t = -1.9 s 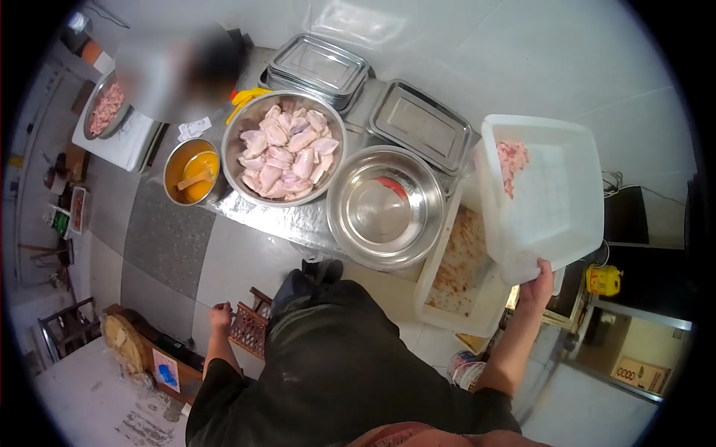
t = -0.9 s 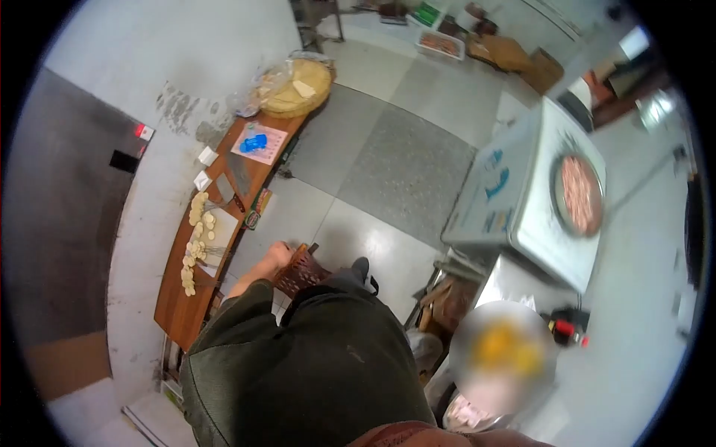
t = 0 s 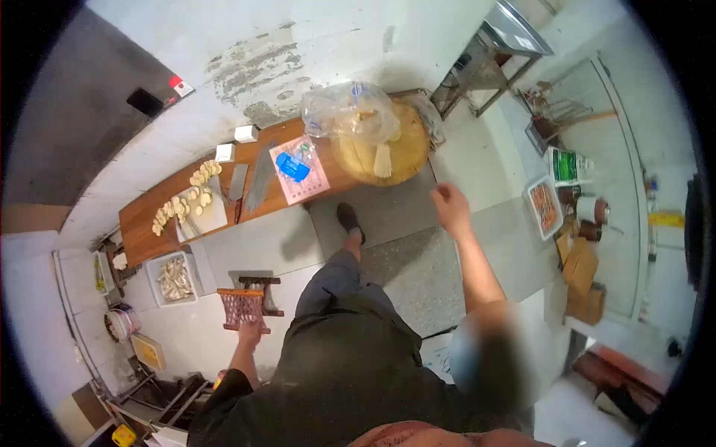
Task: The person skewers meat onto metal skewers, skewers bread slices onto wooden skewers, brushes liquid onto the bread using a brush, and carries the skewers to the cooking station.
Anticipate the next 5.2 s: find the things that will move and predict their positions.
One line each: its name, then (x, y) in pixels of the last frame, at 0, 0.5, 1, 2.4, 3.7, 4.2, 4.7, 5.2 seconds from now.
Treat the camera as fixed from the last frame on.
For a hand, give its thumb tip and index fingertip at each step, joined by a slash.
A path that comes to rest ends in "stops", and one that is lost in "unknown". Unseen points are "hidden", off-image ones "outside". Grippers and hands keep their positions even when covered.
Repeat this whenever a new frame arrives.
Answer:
slice of white bread: hidden hidden hidden (277, 276) (284, 266) (289, 285) (354, 408) outside
slice of white bread: hidden hidden hidden (249, 280) (266, 275) (269, 311) (354, 430) outside
left hand: (259, 320)/(257, 320) (263, 319)/(268, 326) (316, 318)/(319, 325) (251, 280)/(253, 281) (265, 273)/(270, 275) (287, 318)/(297, 314) (481, 326)/(482, 318) (463, 334)/(460, 326)
right hand: (433, 192)/(436, 188) (368, 128)/(372, 126) (361, 116)/(359, 113) (259, 212)/(258, 210) (261, 216)/(264, 216) (263, 307)/(269, 307) (352, 433)/(349, 427) outside

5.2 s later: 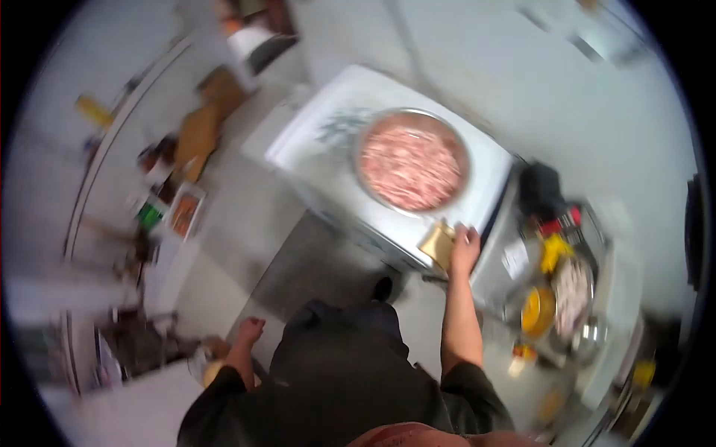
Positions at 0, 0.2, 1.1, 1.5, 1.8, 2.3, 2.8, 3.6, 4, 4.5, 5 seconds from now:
steel bowl of raw meat strips: (412, 162) (411, 162) (380, 157) (388, 143) stops
left hand: (262, 318)/(260, 323) (252, 319)/(252, 326) (172, 244)/(176, 248) (147, 220)/(150, 225) (169, 240)/(171, 245) (143, 167)/(145, 168) (174, 141)/(176, 144) (197, 133)/(199, 136) (199, 126)/(201, 128) stops
right hand: (458, 226)/(462, 228) (422, 205)/(415, 209) (326, 163)/(326, 173) (176, 102)/(173, 100) (121, 78)/(117, 82) (192, 78)/(194, 80) (208, 89)/(209, 90) unknown

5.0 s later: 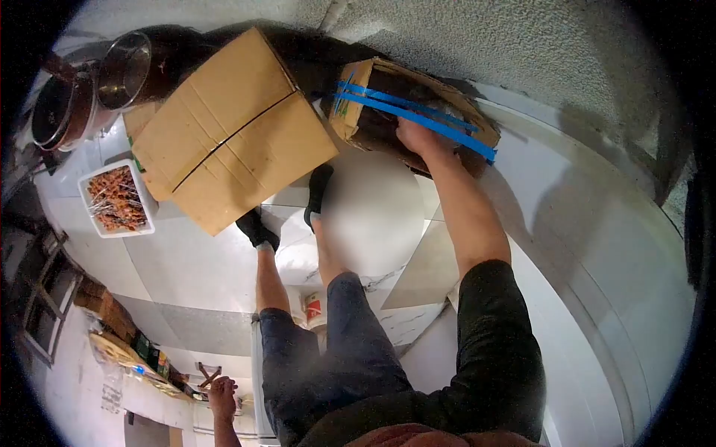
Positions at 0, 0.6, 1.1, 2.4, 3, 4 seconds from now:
bunch of wooden skewers: hidden (397, 121) (391, 134) outside outside outside
left hand: (229, 380)/(229, 379) (229, 379)/(231, 377) (232, 374)/(232, 370) outside outside (275, 446)/outside
right hand: (400, 125)/(402, 113) (397, 132)/(400, 119) (394, 139)/(394, 131) outside outside outside

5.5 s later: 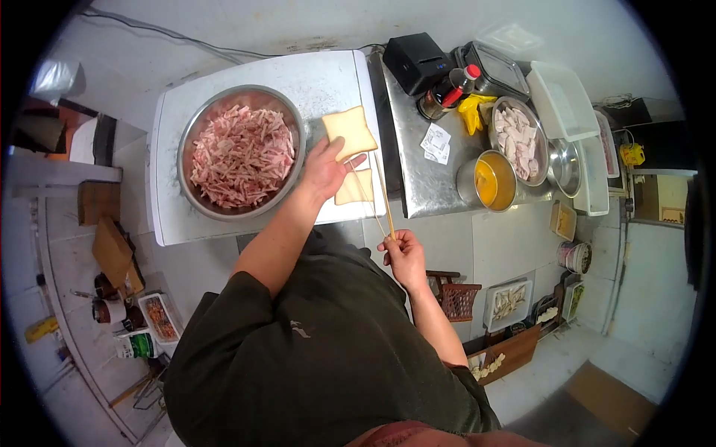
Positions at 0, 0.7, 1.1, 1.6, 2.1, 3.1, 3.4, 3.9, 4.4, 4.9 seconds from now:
slice of white bread: (349, 132) (346, 142) (354, 148) (362, 158) (376, 181) (344, 157) (333, 147) (336, 148) (342, 152) (361, 165)
left hand: (340, 138)/(347, 130) (339, 152)/(346, 142) (350, 159)/(357, 149) (345, 150)/(358, 151) (358, 173)/(368, 173) (345, 160)/(347, 150) (334, 147)/(336, 137) (339, 148)/(339, 137) (348, 155)/(348, 143) (361, 163)/(363, 155)
right hand: (387, 237)/(388, 239) (380, 245)/(380, 248) (378, 241)/(378, 245) (380, 236)/(379, 239) (378, 226)/(377, 228) (381, 236)/(378, 239) (387, 242)/(385, 245) (387, 245)/(384, 248) (387, 243)/(385, 246) (388, 235)/(385, 237)

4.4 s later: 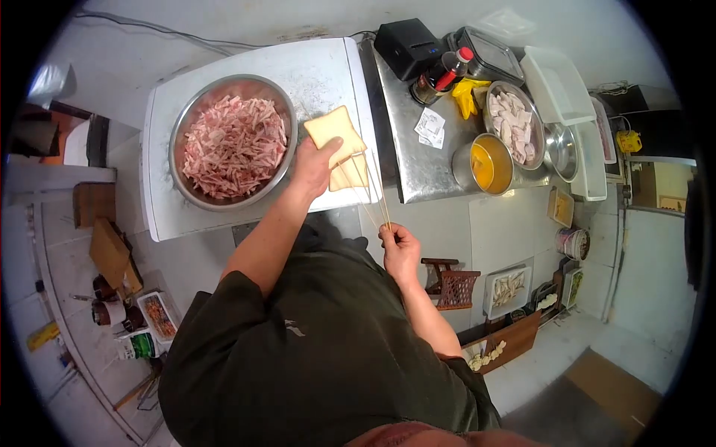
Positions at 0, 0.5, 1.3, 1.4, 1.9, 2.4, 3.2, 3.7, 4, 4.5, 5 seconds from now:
slice of white bread: (335, 136) (354, 149) (370, 170) (369, 170) (361, 114) (336, 84) stops
slice of white bread: (349, 173) (349, 173) (349, 173) (349, 173) (349, 173) (344, 178) (333, 128) (337, 131) (342, 137) (356, 153) (370, 173)
bunch of wooden skewers: (380, 198) (387, 191) (390, 183) (391, 181) (385, 137) (398, 170) (375, 198) (372, 194) (370, 191) stops
left hand: (340, 139)/(340, 127) (355, 146)/(356, 138) (366, 156)/(364, 152) (366, 156)/(364, 151) (340, 169)/(325, 150) (347, 185)/(337, 167) (327, 130)/(333, 126) (335, 137)/(339, 131) (341, 145)/(345, 139) (341, 145)/(354, 144) (358, 165)/(369, 163)
right hand: (384, 228)/(381, 231) (385, 219)/(381, 222) (388, 207)/(384, 208) (388, 209)/(383, 210) (386, 158)/(383, 167) (400, 192)/(395, 198) (380, 225)/(376, 225) (376, 226)/(371, 227) (373, 223)/(368, 224) (374, 220)/(368, 220) (374, 212)/(369, 211)

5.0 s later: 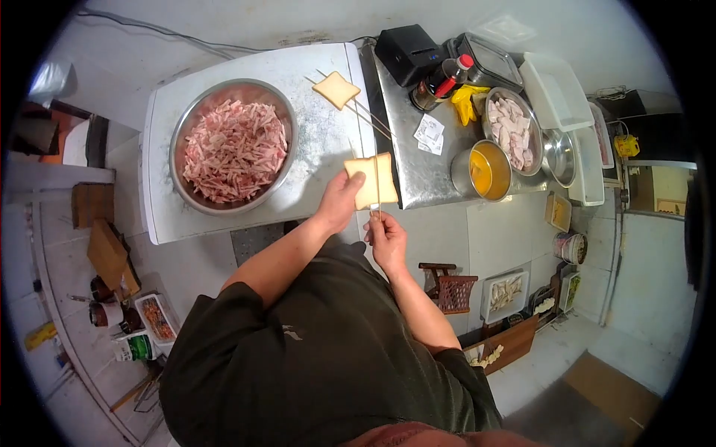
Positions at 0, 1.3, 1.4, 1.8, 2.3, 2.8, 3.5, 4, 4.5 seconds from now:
slice of white bread: (371, 181) (332, 148) (332, 148) (333, 150) (345, 161) (353, 168) (370, 190) (359, 116) (337, 86)
bunch of wooden skewers: (375, 194) (363, 209) (364, 209) (365, 208) (370, 209) (373, 208) (383, 216) (381, 146) (359, 110)
left hand: (358, 171)/(369, 169) (331, 149)/(332, 138) (331, 150)/(332, 138) (334, 150)/(335, 139) (347, 164)/(348, 153) (350, 157)/(355, 153) (368, 179)/(372, 176) (333, 190)/(336, 191) (292, 214)/(295, 215)
right hand: (374, 218)/(369, 217) (378, 240)/(377, 231) (378, 240)/(378, 232) (378, 241)/(377, 233) (378, 237)/(377, 230) (380, 235)/(379, 227) (384, 223)/(383, 219) (381, 169)/(380, 168) (367, 123)/(380, 114)

